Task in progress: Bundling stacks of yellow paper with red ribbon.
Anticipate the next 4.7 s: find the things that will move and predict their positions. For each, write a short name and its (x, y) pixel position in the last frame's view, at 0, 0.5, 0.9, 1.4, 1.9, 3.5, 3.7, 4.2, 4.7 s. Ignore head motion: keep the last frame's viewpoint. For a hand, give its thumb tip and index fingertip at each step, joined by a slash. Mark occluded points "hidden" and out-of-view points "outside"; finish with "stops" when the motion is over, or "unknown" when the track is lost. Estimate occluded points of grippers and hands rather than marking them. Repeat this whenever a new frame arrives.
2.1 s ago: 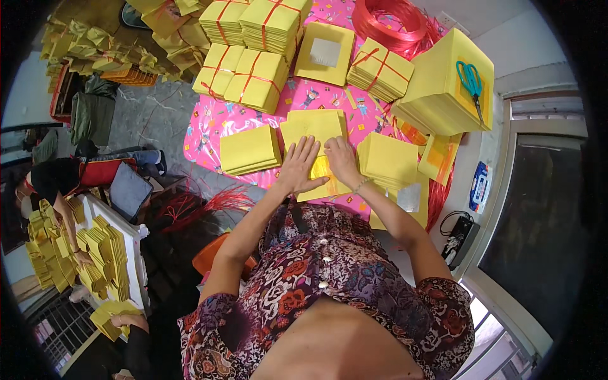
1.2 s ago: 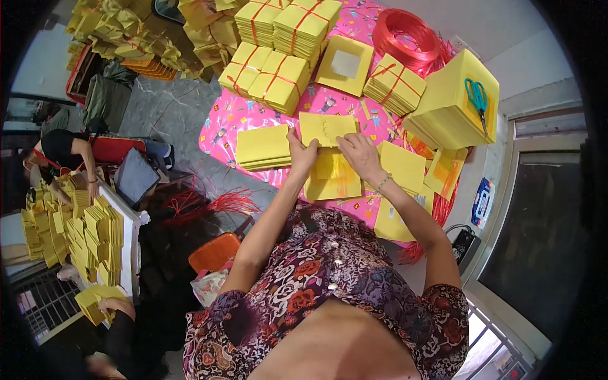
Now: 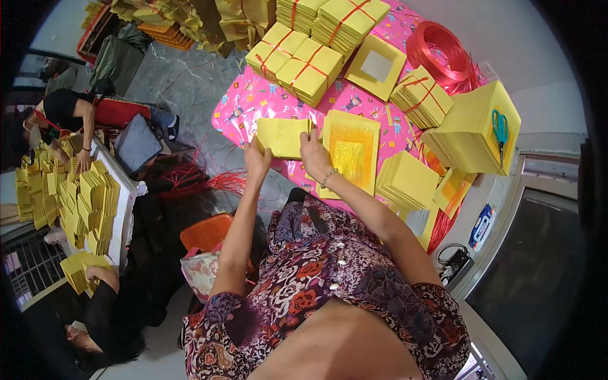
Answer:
yellow joss paper sheets: (349, 157) (349, 157) (355, 165) (358, 167) (356, 167) (354, 138) stops
left hand: (267, 149)/(255, 134) (264, 138)/(258, 122) (318, 172)/(316, 160) (334, 194)/(334, 185) (334, 188)/(331, 185) (353, 177)/(356, 148) stops
right hand: (303, 149)/(306, 140) (347, 172)/(349, 162) (356, 199)/(356, 184) (355, 194)/(359, 187) (354, 187)/(359, 186) (360, 122)/(364, 122) (357, 123)/(360, 118) (348, 127)/(348, 119) (348, 127)/(347, 120)

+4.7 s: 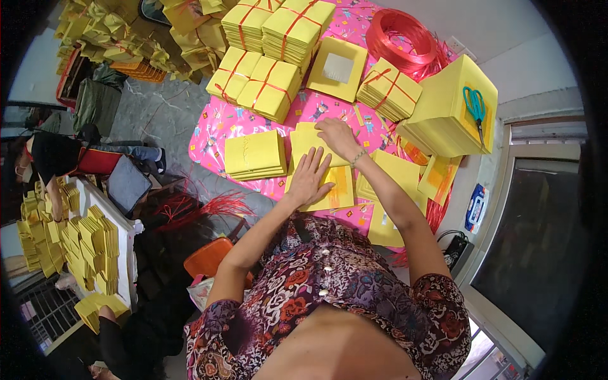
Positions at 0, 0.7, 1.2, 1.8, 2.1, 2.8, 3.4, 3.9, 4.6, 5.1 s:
yellow joss paper sheets: (319, 148) (319, 147) (321, 146) (322, 142) (320, 138) (260, 139) (256, 155) (256, 156) (253, 150) (253, 150)
yellow joss paper sheets: (333, 186) (333, 186) (333, 186) (333, 186) (333, 186) (333, 186) (333, 186) (333, 186) (322, 178) (327, 180)
left hand: (333, 184)/(329, 155) (334, 192)/(326, 155) (329, 194)/(320, 157) (325, 180)/(320, 152) (315, 162)/(321, 146) (249, 158)/(257, 143) (257, 177)/(258, 160) (265, 172)/(258, 153) (259, 159)/(252, 145) (315, 212)/(318, 195)
right hand: (320, 136)/(318, 128) (332, 161)/(334, 157) (331, 165)/(334, 162) (330, 168)/(329, 156) (331, 161)/(330, 152) (276, 139)/(292, 119) (274, 158)/(278, 137) (277, 163)/(276, 152) (341, 209)/(338, 190) (342, 206)/(337, 188)

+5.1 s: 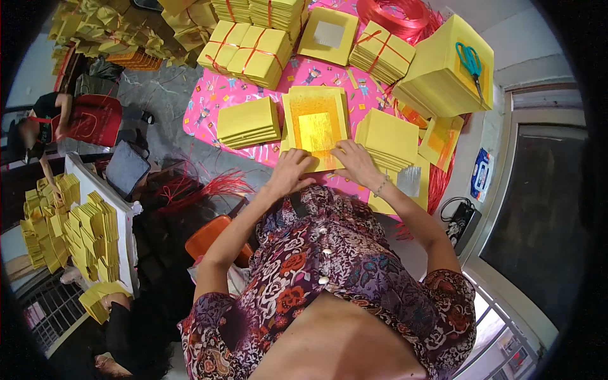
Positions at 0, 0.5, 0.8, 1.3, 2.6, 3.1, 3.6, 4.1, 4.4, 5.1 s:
yellow joss paper sheets: (316, 132) (318, 131) (317, 131) (317, 130) (311, 107) (310, 106) (312, 106) (312, 107) (313, 105) (313, 101)
left hand: (312, 178)/(314, 160) (311, 174)/(311, 160) (312, 167)/(307, 162) (311, 164)/(307, 163) (326, 148)/(323, 119) (327, 149)/(324, 119) (331, 154)/(324, 121) (328, 153)/(321, 121) (320, 155)/(313, 123) (312, 138)/(313, 116)
right hand: (340, 172)/(334, 152) (339, 171)/(338, 161) (337, 165)/(339, 163) (336, 162)/(340, 161) (322, 92)/(326, 89) (312, 102)/(308, 94) (313, 101)/(311, 93) (330, 126)/(332, 125) (324, 132)/(330, 126) (325, 130)/(323, 121)

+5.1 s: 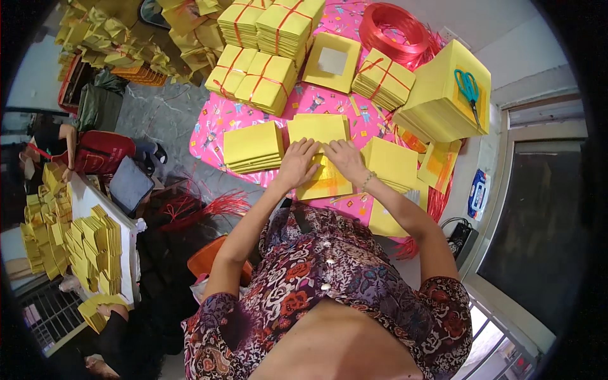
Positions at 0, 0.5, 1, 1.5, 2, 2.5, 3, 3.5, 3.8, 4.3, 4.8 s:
yellow joss paper sheets: (317, 131) (301, 121) (250, 139) (252, 150) (249, 142) stops
yellow joss paper sheets: (324, 174) (324, 174) (324, 174) (324, 174) (324, 174) (322, 164) (322, 163) (322, 162) (322, 161) (318, 142) (315, 134)
left hand: (316, 164)/(317, 143) (286, 140)/(295, 127) (239, 163)/(247, 147) (253, 171)/(253, 159) (248, 158)/(247, 152) (274, 163)/(270, 154) (319, 196)/(317, 189) (318, 193)/(316, 191) (318, 193)/(316, 188) (329, 182)/(331, 158) (332, 174)/(327, 146)
right hand: (328, 156)/(326, 148) (326, 122)/(336, 111) (269, 142)/(275, 121) (274, 156)/(275, 135) (331, 183)/(328, 168) (343, 196)/(340, 184) (340, 189)/(343, 187) (339, 187)/(343, 186) (339, 182)/(344, 181) (333, 126)/(337, 126) (318, 123)/(318, 117)

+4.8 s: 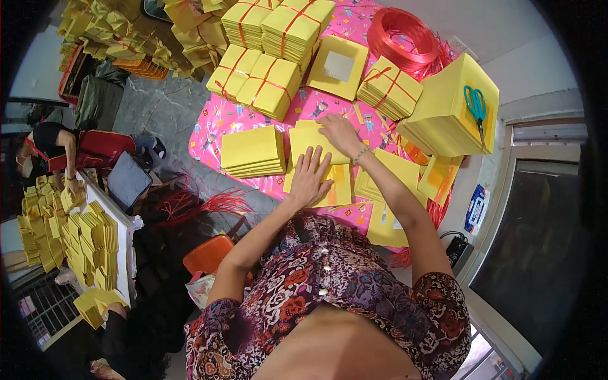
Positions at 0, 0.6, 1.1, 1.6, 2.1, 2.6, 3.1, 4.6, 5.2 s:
yellow joss paper sheets: (319, 146) (320, 146) (316, 146) (319, 146) (320, 145) (322, 140) (313, 120) (254, 153) (252, 143)
left hand: (332, 182)/(329, 153) (333, 181)/(329, 153) (334, 185)/(328, 154) (333, 188)/(325, 154) (324, 188)/(314, 155) (316, 169)/(310, 155) (293, 132)/(287, 125) (236, 166)/(230, 167) (234, 154)/(234, 157)
right hand: (322, 130)/(322, 123) (319, 135)/(316, 127) (324, 138)/(323, 131) (332, 162)/(335, 161) (330, 163)/(332, 156) (334, 161)/(335, 157) (328, 145)/(328, 133) (274, 161)/(273, 156) (298, 142)/(299, 137)

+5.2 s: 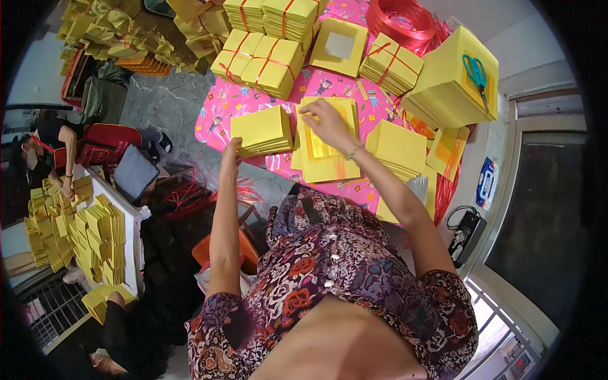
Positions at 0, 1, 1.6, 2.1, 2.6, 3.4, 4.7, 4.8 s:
thick stack of folded yellow paper: (398, 150) (393, 154) (390, 155) (395, 150) (389, 131) (337, 138) (335, 127) (335, 124)
left hand: (240, 137)/(240, 141) (392, 170)/(390, 174) (382, 158)/(379, 165) (391, 150)/(384, 149) (374, 145)/(361, 116) (337, 157)/(303, 115) (332, 150)/(306, 109) (329, 139)/(304, 106)
right hand: (304, 118)/(304, 114) (403, 152)/(404, 141) (400, 157)/(402, 152) (408, 153)/(404, 147) (395, 154)/(408, 118) (339, 159)/(358, 115) (338, 146)/(350, 110) (337, 138)/(346, 106)

